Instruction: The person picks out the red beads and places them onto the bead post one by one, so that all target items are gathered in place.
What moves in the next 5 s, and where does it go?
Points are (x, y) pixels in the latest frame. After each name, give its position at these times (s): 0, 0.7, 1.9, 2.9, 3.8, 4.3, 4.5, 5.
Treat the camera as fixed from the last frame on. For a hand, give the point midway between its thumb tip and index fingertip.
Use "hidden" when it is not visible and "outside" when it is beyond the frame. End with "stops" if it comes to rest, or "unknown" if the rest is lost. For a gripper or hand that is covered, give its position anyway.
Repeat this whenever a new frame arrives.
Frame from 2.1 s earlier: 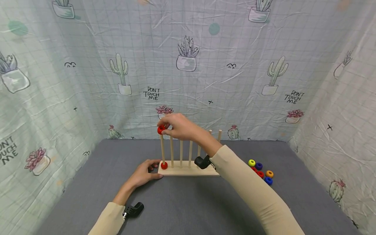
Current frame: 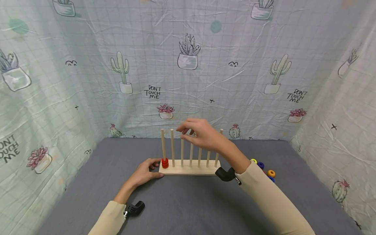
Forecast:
right hand: (178, 136) (196, 153) (230, 168) (239, 171) (237, 173) (237, 172) (237, 171) (237, 168)

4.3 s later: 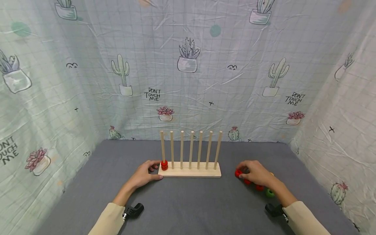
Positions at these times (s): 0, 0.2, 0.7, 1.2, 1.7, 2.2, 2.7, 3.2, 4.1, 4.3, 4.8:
red wooden bead: (239, 174) (239, 173) (238, 170) (236, 169) (233, 167) (228, 166) (222, 166) (218, 166) (207, 164) (204, 163) (202, 162)
right hand: (237, 174) (237, 173) (236, 171) (234, 170) (231, 168) (226, 168) (220, 168) (216, 167) (204, 166) (202, 165) (199, 164)

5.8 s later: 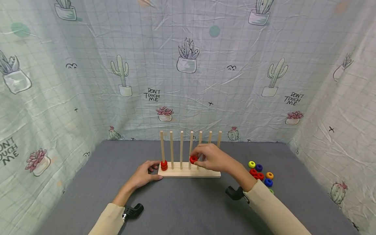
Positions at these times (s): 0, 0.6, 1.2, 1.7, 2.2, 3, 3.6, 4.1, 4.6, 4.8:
red wooden bead: (193, 159) (190, 157) (186, 154) (182, 152) (178, 149) (171, 142) (165, 137) (163, 132) (163, 128) (162, 128)
right hand: (191, 162) (188, 160) (184, 157) (180, 154) (176, 152) (169, 145) (162, 139) (160, 134) (160, 129) (159, 129)

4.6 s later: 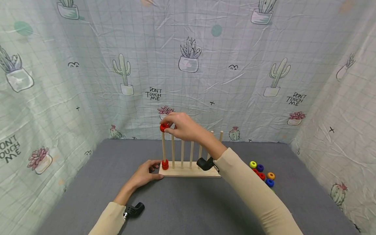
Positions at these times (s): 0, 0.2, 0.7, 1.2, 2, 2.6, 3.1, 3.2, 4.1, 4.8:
red wooden bead: (164, 127) (163, 127) (162, 127) (162, 127) (162, 129) (162, 129) (163, 135) (164, 159) stops
right hand: (161, 129) (161, 128) (160, 128) (159, 129) (159, 130) (159, 130) (160, 130) (160, 130) (171, 138) (184, 158)

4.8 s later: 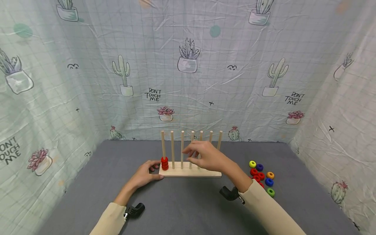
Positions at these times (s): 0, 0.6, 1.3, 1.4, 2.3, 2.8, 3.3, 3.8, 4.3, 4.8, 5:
right hand: (184, 158) (194, 170) (213, 176) (216, 175) (245, 168) (252, 170) stops

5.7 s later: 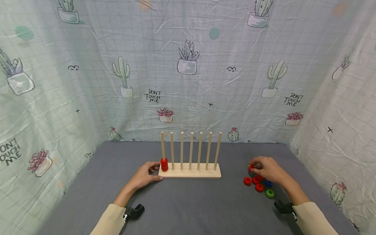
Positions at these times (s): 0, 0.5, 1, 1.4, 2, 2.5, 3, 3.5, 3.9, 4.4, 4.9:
red wooden bead: (251, 168) (246, 168) (240, 167) (235, 168) (228, 167) (221, 165) (214, 165) (206, 163) (200, 162) (195, 158) (187, 153)
right hand: (249, 169) (243, 168) (238, 168) (233, 169) (225, 170) (218, 167) (211, 167) (203, 166) (197, 165) (191, 161) (184, 156)

